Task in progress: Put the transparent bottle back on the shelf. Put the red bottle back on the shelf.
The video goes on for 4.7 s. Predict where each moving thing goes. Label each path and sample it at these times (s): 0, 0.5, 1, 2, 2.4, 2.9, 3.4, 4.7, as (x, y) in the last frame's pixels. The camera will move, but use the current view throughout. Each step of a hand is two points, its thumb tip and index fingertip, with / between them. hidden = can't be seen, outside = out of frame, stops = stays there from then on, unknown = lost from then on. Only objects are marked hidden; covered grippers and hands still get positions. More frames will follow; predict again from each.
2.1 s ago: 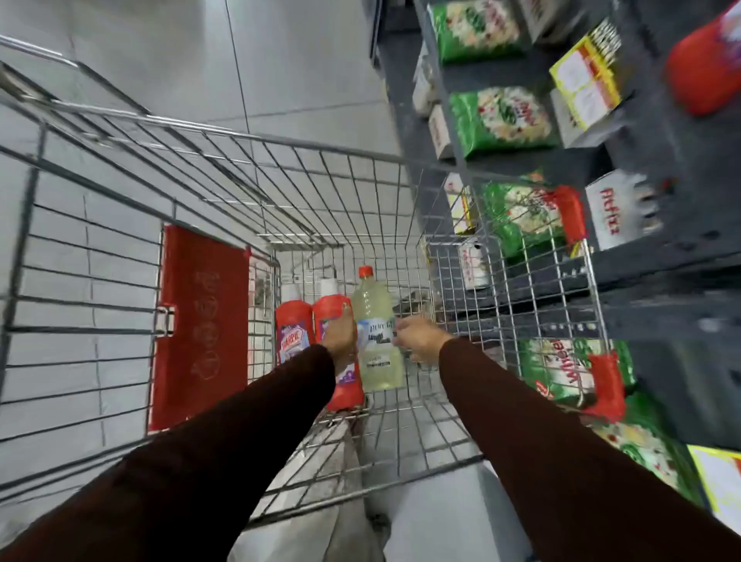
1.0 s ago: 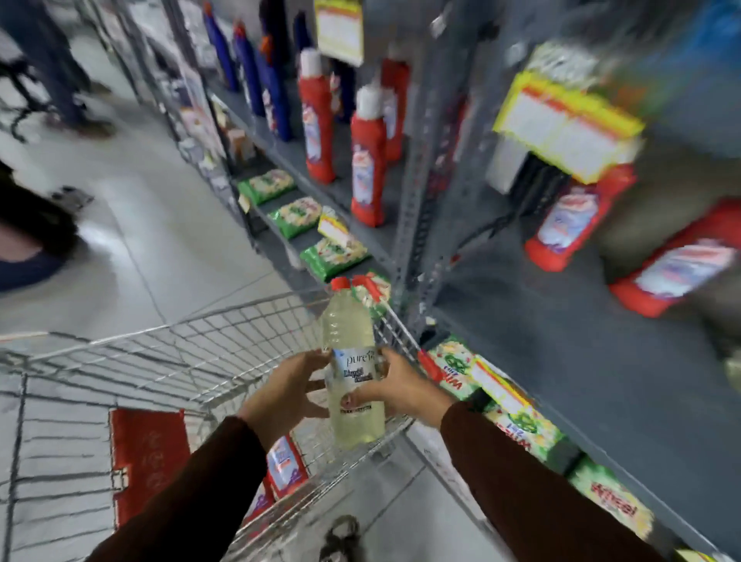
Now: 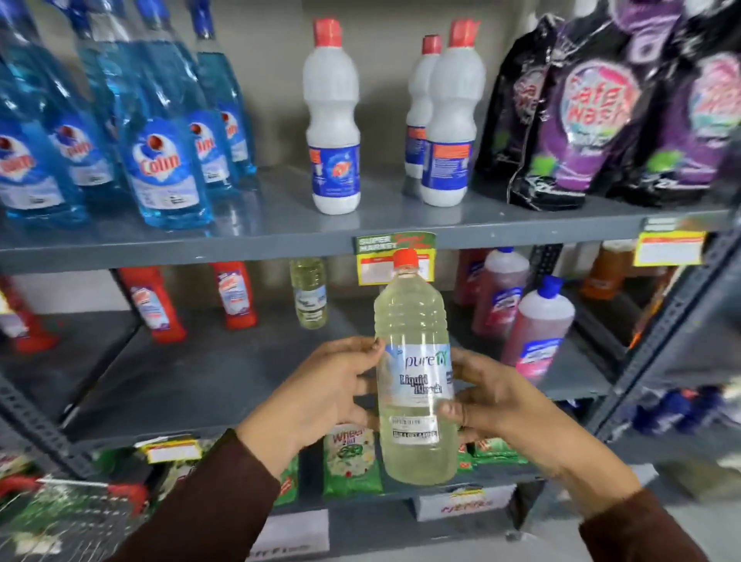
transparent bottle of yellow liquid with red cap: (415, 373) (451, 386) (402, 370) (297, 327) stops
left hand: (388, 351)/(399, 354) (429, 370)/(441, 372) (383, 365)/(398, 355) (283, 333)/(291, 315) (273, 331)/(281, 324) outside/(3, 544) outside outside
right hand: (439, 411)/(425, 354) (467, 419)/(457, 373) (404, 391)/(405, 363) (297, 352)/(308, 316) (304, 353)/(315, 318) (182, 446)/(172, 440) outside outside

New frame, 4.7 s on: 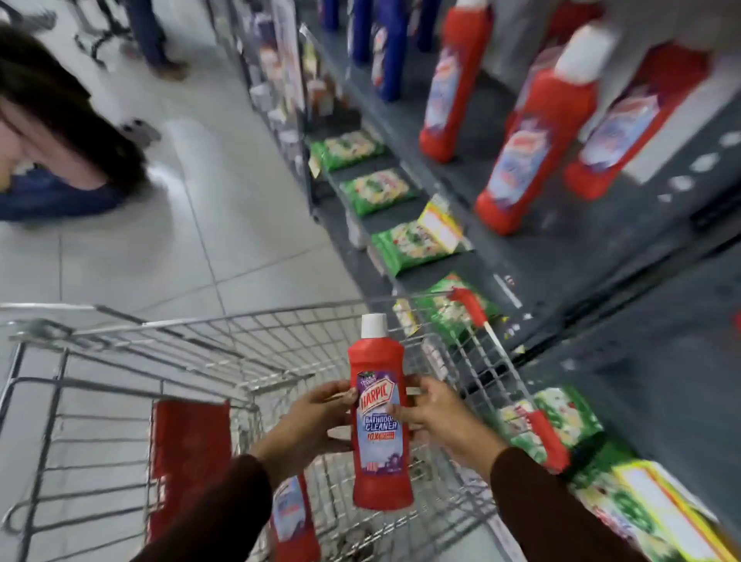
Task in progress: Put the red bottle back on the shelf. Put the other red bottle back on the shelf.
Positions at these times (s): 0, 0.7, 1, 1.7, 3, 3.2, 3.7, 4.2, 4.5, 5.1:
red Harpic bottle with white cap: (379, 417) hidden hidden outside outside outside stops
red Harpic bottle with white cap: (291, 513) (291, 513) (291, 513) (291, 513) (291, 513) (291, 513) (291, 513) (284, 487) (292, 484) (316, 446)

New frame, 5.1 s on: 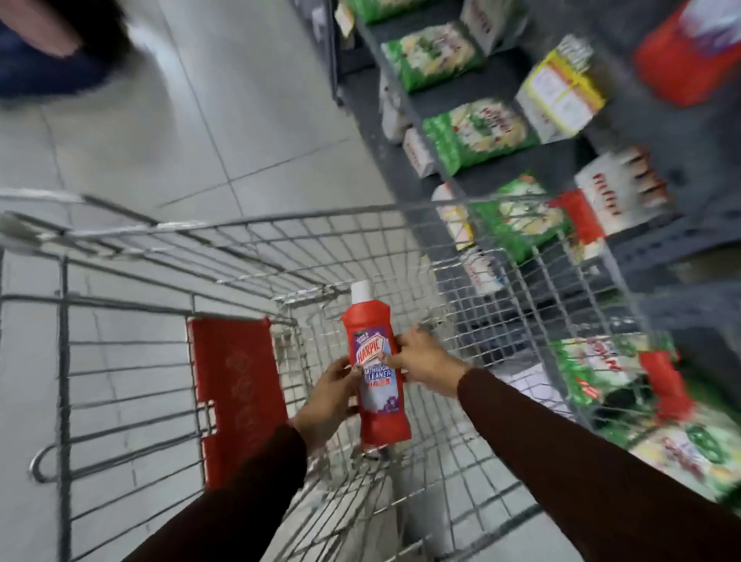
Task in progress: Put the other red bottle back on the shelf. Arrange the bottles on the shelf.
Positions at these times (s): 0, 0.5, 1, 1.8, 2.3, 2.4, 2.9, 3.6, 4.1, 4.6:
red Harpic bottle with white cap: (374, 367) outside hidden hidden outside outside outside outside stops
right hand: (377, 360)/(377, 355) outside unknown

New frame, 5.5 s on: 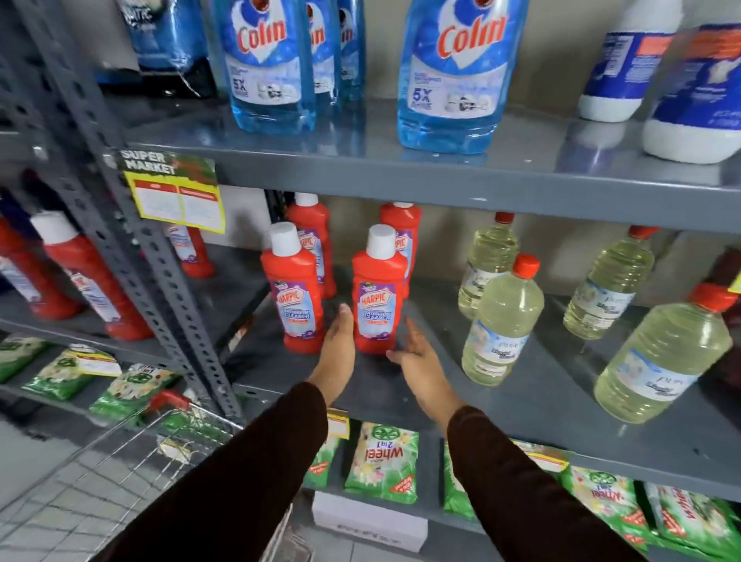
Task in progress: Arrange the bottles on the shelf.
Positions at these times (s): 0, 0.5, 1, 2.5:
left hand: (350, 300)/(355, 305) (362, 307)/(377, 317) (282, 345)/(306, 362) (260, 303)/(278, 309)
right hand: (387, 357)/(396, 321) (388, 361)/(388, 319) (372, 389)/(366, 367) (288, 351)/(300, 312)

